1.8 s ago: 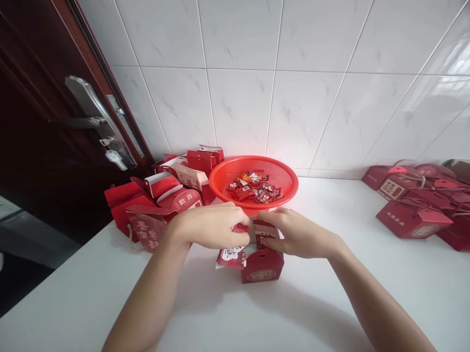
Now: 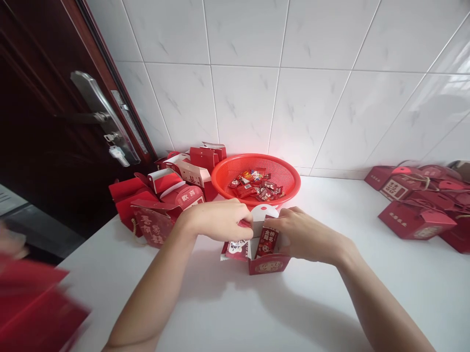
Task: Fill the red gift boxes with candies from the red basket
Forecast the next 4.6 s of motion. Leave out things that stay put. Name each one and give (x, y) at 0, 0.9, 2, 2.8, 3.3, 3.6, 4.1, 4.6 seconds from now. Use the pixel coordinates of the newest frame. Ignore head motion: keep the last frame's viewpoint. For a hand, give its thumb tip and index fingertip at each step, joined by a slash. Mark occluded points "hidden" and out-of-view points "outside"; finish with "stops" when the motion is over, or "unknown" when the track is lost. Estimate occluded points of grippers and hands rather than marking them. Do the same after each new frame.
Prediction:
dark red snack packet with white lettering: (267, 242) (271, 237) (267, 234) (269, 236) (271, 236) (275, 239) (276, 242) (277, 237)
red and white snack packet: (236, 248) (272, 216) (249, 232) (269, 225) (259, 226) (262, 232) (262, 232) hidden
right hand: (288, 243)/(275, 242) (274, 212)/(278, 215) (284, 231)/(281, 241) (273, 215)/(271, 212) (278, 220)/(272, 222) (280, 220)/(273, 227) (277, 226)/(264, 234) (287, 230)/(274, 234)

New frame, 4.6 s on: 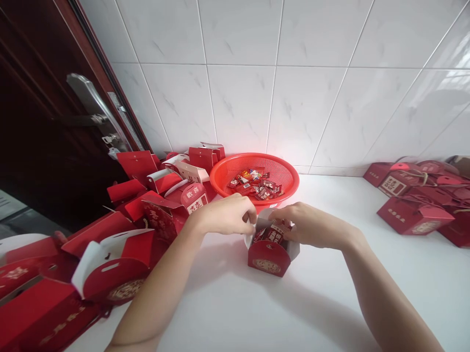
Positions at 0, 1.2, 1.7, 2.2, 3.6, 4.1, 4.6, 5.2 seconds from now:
left hand: (252, 233)/(252, 233) (265, 271)/(259, 244) (265, 265)/(273, 230) (256, 243)/(264, 244) (251, 244)/(259, 243) (253, 242)/(258, 244) (265, 254)/(267, 236) (266, 254)/(276, 234)
right hand: (286, 228)/(273, 232) (284, 229)/(275, 226) (291, 236)/(278, 224) (287, 235)/(281, 230) (289, 237)/(272, 234) (286, 234)/(273, 231) (289, 239)/(273, 223) (290, 238)/(273, 230)

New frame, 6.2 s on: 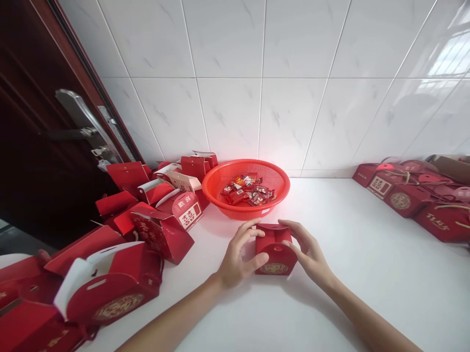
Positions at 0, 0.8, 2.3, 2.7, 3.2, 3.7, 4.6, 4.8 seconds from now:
red gift box with gold round emblem: (275, 250) (274, 248) (276, 250) (276, 250) (276, 250) (271, 245) stops
left hand: (268, 256)/(265, 237) (266, 252)/(266, 237) (270, 257)/(271, 238) (270, 260)/(271, 239) (271, 258)/(269, 238) (267, 251)/(265, 236) (261, 241)/(266, 230) (264, 246)/(269, 231)
right hand: (284, 239)/(279, 222) (286, 240)/(278, 227) (284, 233)/(280, 230) (284, 233)/(281, 231) (286, 235)/(281, 226) (280, 253)/(276, 236) (271, 259)/(272, 235) (269, 258)/(275, 235)

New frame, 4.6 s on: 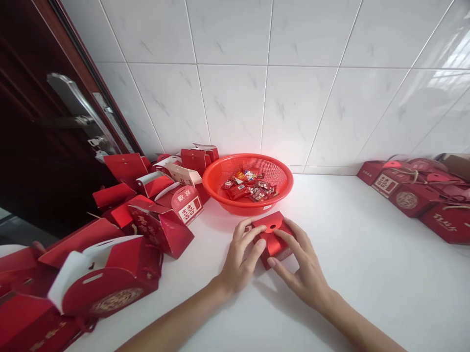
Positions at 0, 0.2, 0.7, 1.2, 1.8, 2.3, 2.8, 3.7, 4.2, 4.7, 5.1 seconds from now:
red gift box with gold round emblem: (272, 241) (274, 241) (291, 236) (335, 213) (297, 244) (368, 213) (387, 210) (394, 210) stops
red floral gift box with gold characters: (160, 227) (160, 227) (160, 227) (160, 227) (160, 227) (160, 227) (160, 227) (165, 231) (223, 238) (257, 250) (251, 247)
left hand: (262, 238)/(268, 227) (266, 243)/(271, 228) (256, 233)/(259, 222) (262, 241)/(264, 233) (269, 246)/(277, 239) (267, 247)/(272, 240) (269, 253)/(273, 245) (159, 206)/(172, 199) (233, 219)/(240, 222) (286, 231)/(293, 234) (266, 175)/(264, 179)
right hand: (272, 256)/(274, 232) (271, 255)/(277, 232) (303, 223)/(299, 216) (357, 203)/(348, 201) (312, 221)/(298, 218) (362, 203)/(393, 204) (383, 212)/(407, 210) (289, 236)/(281, 233) (271, 261)/(275, 230) (262, 269)/(261, 246) (266, 268)/(264, 241)

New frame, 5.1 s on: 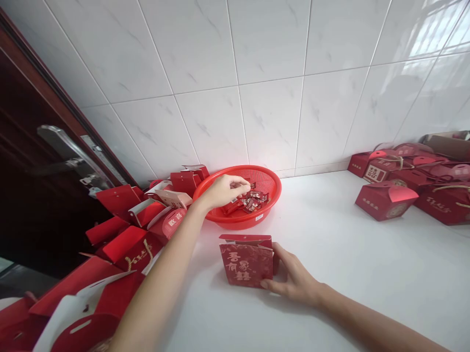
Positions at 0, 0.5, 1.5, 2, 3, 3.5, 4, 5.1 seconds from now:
left hand: (250, 187)/(251, 191) (252, 216)/(263, 205) (254, 208)/(248, 201) (249, 207)/(251, 200) (258, 219)/(257, 200) (254, 207)/(254, 197) (261, 203)/(263, 193) (263, 177)/(266, 175)

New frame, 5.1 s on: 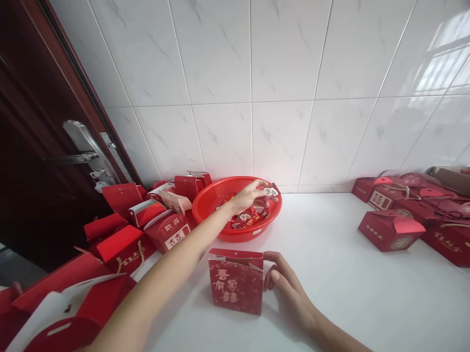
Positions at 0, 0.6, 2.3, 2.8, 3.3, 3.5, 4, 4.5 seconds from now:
dark red candy packet with white label: (271, 192) (292, 239) (285, 251) (284, 251) (285, 252) (284, 252) (285, 254) (299, 246)
red candy packet with round white label: hidden hidden hidden hidden hidden (262, 189) (233, 203) (264, 220)
left hand: (266, 191)/(269, 189) (302, 254)/(296, 238) (258, 210)/(256, 207) (260, 210)/(259, 207) unknown

